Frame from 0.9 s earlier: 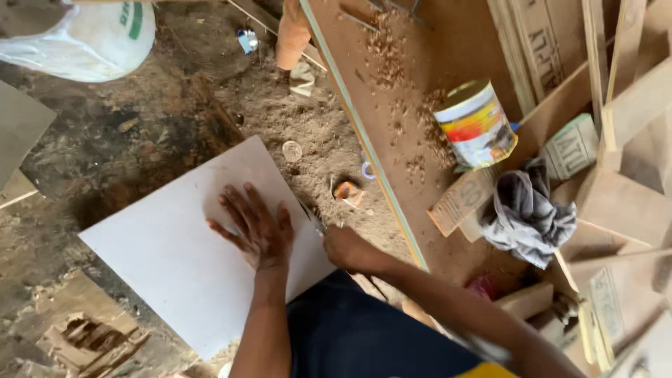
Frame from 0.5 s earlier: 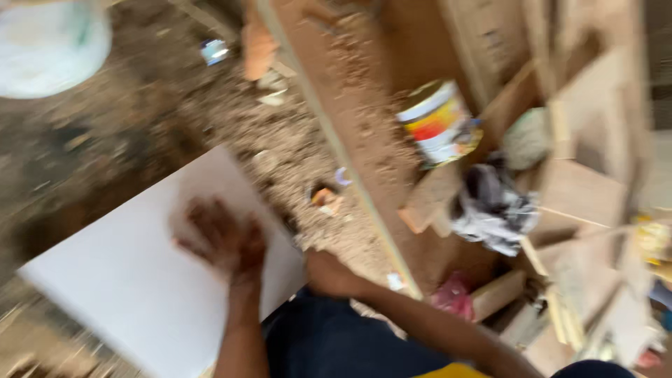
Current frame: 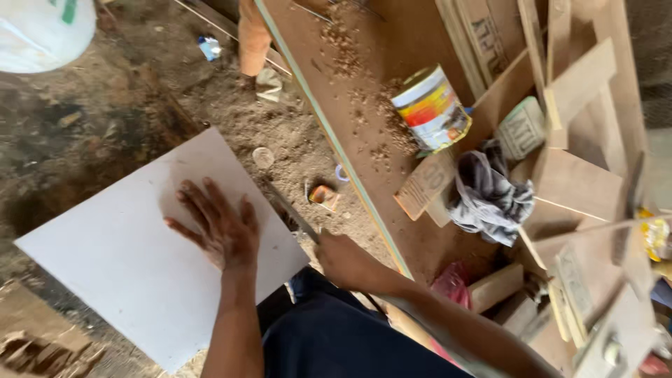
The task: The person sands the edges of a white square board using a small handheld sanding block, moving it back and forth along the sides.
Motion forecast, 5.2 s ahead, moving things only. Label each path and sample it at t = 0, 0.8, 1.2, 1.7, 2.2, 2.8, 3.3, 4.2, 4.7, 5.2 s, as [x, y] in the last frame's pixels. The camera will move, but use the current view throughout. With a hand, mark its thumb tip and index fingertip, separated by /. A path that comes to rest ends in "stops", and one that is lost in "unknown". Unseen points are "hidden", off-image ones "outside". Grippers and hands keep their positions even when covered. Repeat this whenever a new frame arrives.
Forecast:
white square board: [171, 250] [184, 252] [173, 257] [171, 247] [178, 249] [166, 246] [164, 252] [165, 248] [162, 259] [176, 265]
long flat metal file: [309, 230] [329, 239] [309, 249] [306, 244] [310, 247] [314, 255] [313, 262] [372, 247] [356, 259] [320, 219]
left hand: [248, 192]/[206, 172] [203, 274]/[142, 285] [273, 234]/[241, 204] [272, 229]/[240, 200] [271, 232]/[239, 203] [269, 228]/[237, 199] [271, 229]/[236, 199] [298, 275]/[305, 262] [224, 150]/[187, 126] [227, 151]/[217, 147]
right hand: [316, 246]/[325, 246] [332, 260]/[329, 257] [321, 271]/[330, 268] [321, 266]/[324, 242] [313, 257]/[319, 247] [329, 281]/[331, 267] [320, 277]/[328, 272] [371, 264]/[376, 270] [362, 281]/[366, 288] [336, 245]/[311, 251]

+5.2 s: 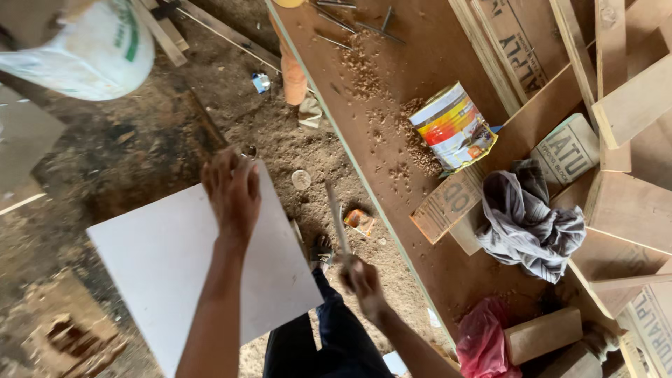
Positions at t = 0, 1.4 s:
white square board: [206, 268] [213, 249]
long flat metal file: [342, 236] [297, 206]
left hand: [258, 168]/[250, 165] [268, 179]/[245, 166]
right hand: [355, 263]/[333, 268] [312, 215]/[299, 238]

